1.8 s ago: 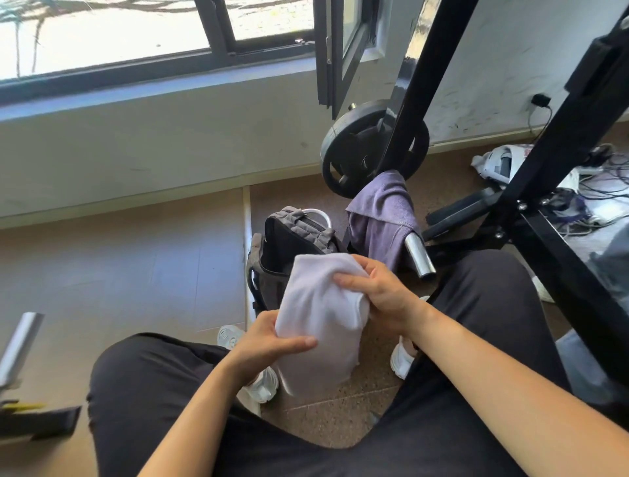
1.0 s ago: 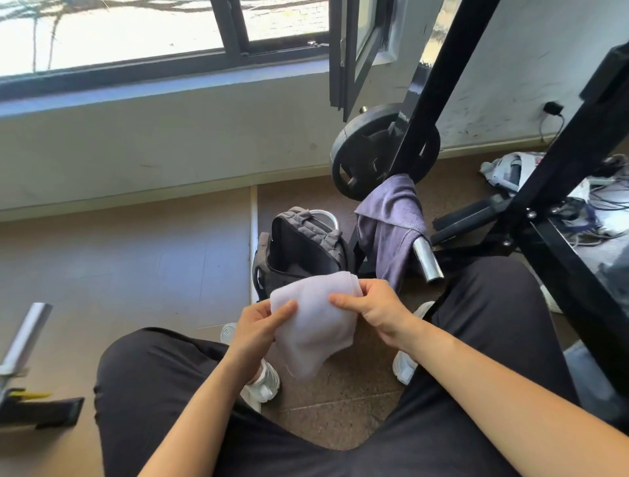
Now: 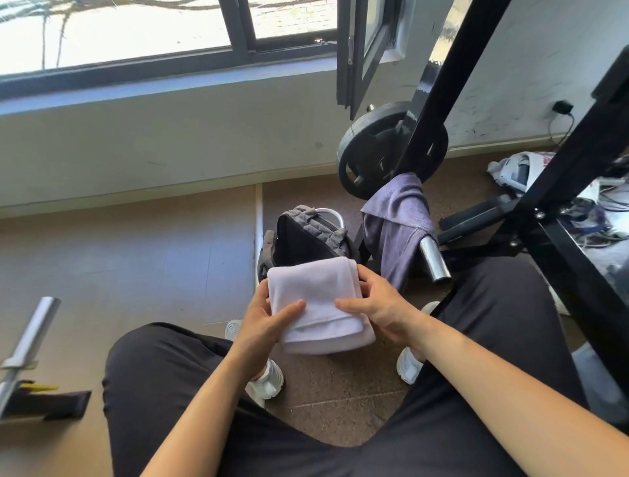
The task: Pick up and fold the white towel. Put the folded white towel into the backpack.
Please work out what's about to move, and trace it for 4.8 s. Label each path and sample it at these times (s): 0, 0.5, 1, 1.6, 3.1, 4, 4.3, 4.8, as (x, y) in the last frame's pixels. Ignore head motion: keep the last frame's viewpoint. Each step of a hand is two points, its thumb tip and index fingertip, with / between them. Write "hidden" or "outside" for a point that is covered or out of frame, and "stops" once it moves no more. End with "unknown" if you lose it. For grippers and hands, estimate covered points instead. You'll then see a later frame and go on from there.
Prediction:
white towel: (318, 305) (319, 297) (318, 298) (323, 316) (306, 241) (291, 290) (286, 289) (282, 284)
gray backpack: (305, 243) (305, 243) (305, 243) (305, 243) (276, 255) (273, 242) stops
left hand: (306, 305)/(293, 280) (303, 306)/(309, 300) (295, 307)/(306, 282) (305, 314)/(294, 309) (275, 291)/(289, 281) (262, 294)/(271, 292) stops
right hand: (334, 306)/(333, 273) (337, 286)/(347, 262) (338, 293)/(326, 286) (343, 307)/(331, 304) (308, 249)/(301, 231) (290, 297)/(294, 281) (298, 299)/(280, 285) (280, 300)/(275, 285)

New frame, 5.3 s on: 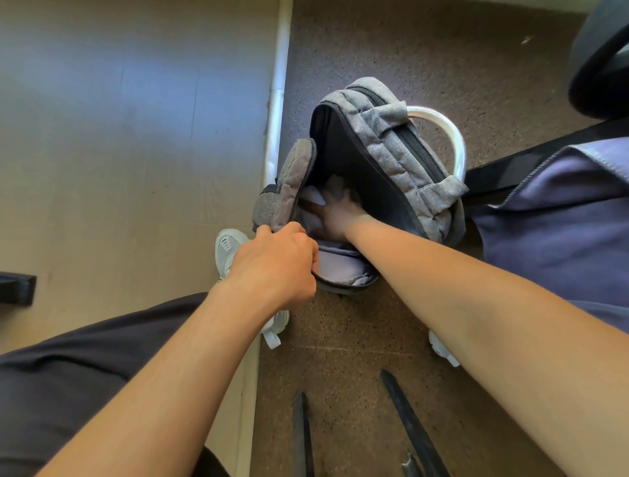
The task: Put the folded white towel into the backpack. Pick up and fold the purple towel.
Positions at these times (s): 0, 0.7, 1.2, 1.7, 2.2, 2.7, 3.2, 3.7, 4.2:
white towel: (311, 205) (362, 209) stops
purple towel: (565, 226) (565, 226) (586, 235) outside (416, 349) (372, 370) (362, 324) (392, 323) (382, 358)
gray backpack: (354, 187) (413, 211) (548, 383) stops
left hand: (304, 265)/(316, 265) (339, 246)/(341, 239) (411, 287)/(413, 297) outside/(625, 451) (457, 470)/(466, 406) (383, 401)/(417, 364) (282, 351)/(303, 317) (372, 384)/(357, 374) (330, 416)/(339, 438)
right hand: (311, 234)/(302, 195) (408, 242)/(398, 226) outside outside outside/(541, 450) outside (570, 465)/(560, 472) outside (556, 430)/(540, 433)

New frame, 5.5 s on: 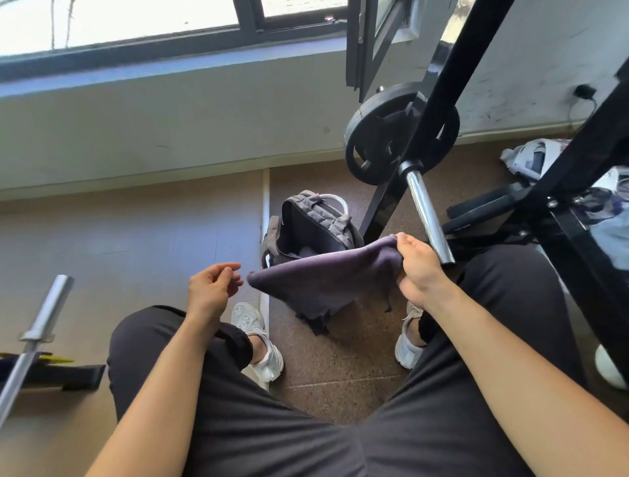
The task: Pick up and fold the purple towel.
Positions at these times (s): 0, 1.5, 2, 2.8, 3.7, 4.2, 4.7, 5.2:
purple towel: (329, 279) (303, 272) (296, 280) (328, 301) (329, 315) (336, 299) (322, 298) (336, 287)
left hand: (228, 269)/(240, 267) (212, 249)/(222, 253) (209, 251)/(218, 248) (306, 277)/(313, 265) (309, 279)/(319, 285) (318, 313)/(316, 279) (296, 269)/(300, 268) (331, 304)/(339, 288)
right hand: (399, 235)/(383, 238) (374, 266)/(370, 239) (379, 251)/(375, 254) (341, 268)/(340, 276) (320, 292)/(319, 286) (358, 273)/(349, 277) (349, 286)/(343, 277) (360, 243)/(339, 244)

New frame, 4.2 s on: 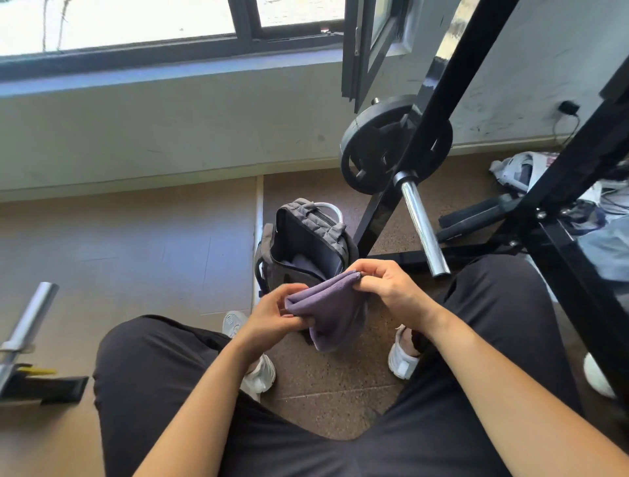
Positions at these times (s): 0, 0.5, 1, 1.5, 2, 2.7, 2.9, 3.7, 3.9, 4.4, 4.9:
purple towel: (331, 310) (317, 309) (332, 298) (315, 310) (328, 309) (318, 292) (319, 286) (316, 287) (314, 286) (316, 277) (317, 289)
left hand: (313, 323)/(311, 289) (292, 279)/(296, 278) (327, 315)/(335, 298) (300, 285)/(309, 276) (296, 284)/(299, 299) (280, 270)/(290, 275) (294, 281)/(294, 263) (289, 293)/(293, 265) (281, 291)/(284, 267) (298, 287)/(285, 261) (273, 285)/(277, 279)
right hand: (354, 283)/(345, 287) (345, 296)/(339, 287) (356, 253)/(335, 254) (346, 265)/(327, 278) (350, 273)/(344, 276) (362, 249)/(341, 260) (347, 270)/(340, 254) (339, 298)/(340, 256) (350, 295)/(344, 250) (345, 277)/(336, 270) (358, 285)/(346, 280)

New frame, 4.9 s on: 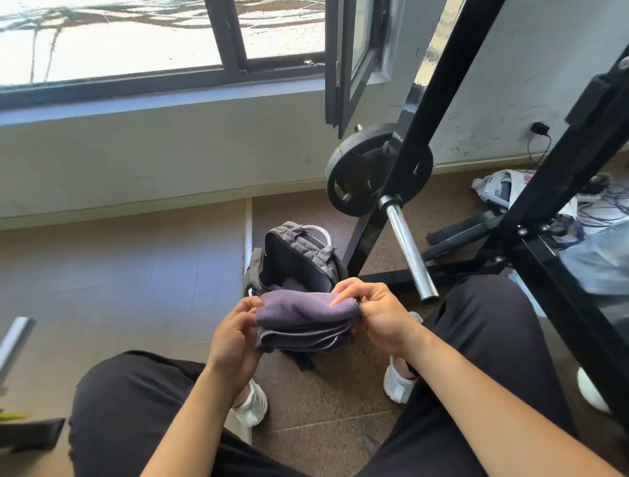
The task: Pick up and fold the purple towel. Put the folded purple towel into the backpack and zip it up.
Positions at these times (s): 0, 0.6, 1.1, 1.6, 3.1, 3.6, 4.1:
purple towel: (306, 318) (310, 327) (315, 338) (308, 353) (284, 262) (290, 280) (279, 284)
gray backpack: (296, 264) (296, 264) (296, 264) (296, 264) (247, 242) stops
left hand: (261, 315)/(265, 309) (295, 330)/(296, 324) (296, 323)/(296, 311) (289, 312)/(291, 302) (265, 295)/(262, 290) (263, 306)/(262, 301) (263, 314)/(255, 307)
right hand: (348, 312)/(334, 308) (347, 321)/(336, 331) (328, 322)/(322, 276) (319, 373)/(284, 325) (296, 285)/(286, 275) (294, 302)/(288, 288) (283, 313)/(273, 288)

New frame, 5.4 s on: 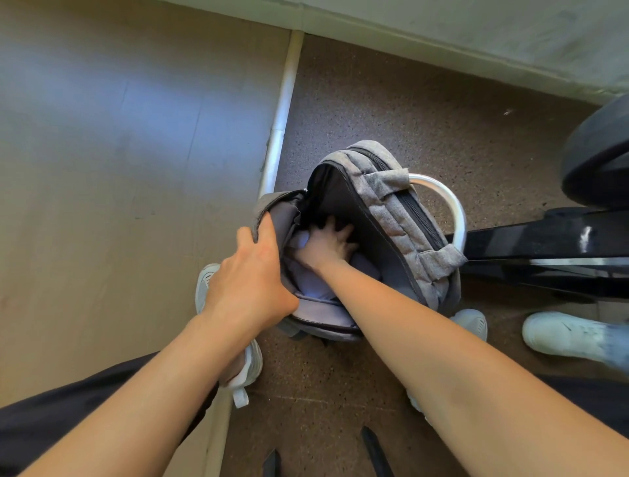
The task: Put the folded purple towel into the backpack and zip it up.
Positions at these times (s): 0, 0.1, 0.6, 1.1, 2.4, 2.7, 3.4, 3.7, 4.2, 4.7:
purple towel: (344, 241) (344, 243) (339, 238) (342, 242) hidden hidden (374, 250) (374, 250) (374, 250) hidden
gray backpack: (359, 241) (359, 241) (363, 243) (370, 245) (359, 251) (352, 244) (356, 237) (357, 237) (365, 239) (378, 252)
left hand: (284, 289)/(267, 210) (284, 290)/(270, 211) (292, 292)/(283, 213) (301, 296)/(300, 212) (307, 207)/(281, 176) (305, 157)/(307, 165) (326, 186)/(308, 190) (316, 181)/(310, 189) (330, 137)/(319, 154) (348, 173)/(344, 180)
right hand: (288, 249)/(311, 229) (296, 244)/(314, 230) (308, 289)/(352, 232) (321, 291)/(357, 233) (336, 321)/(363, 280) (352, 308)/(395, 274) (371, 293)/(418, 254) (370, 293)/(415, 254) (372, 289)/(414, 256) (385, 288)/(424, 258)

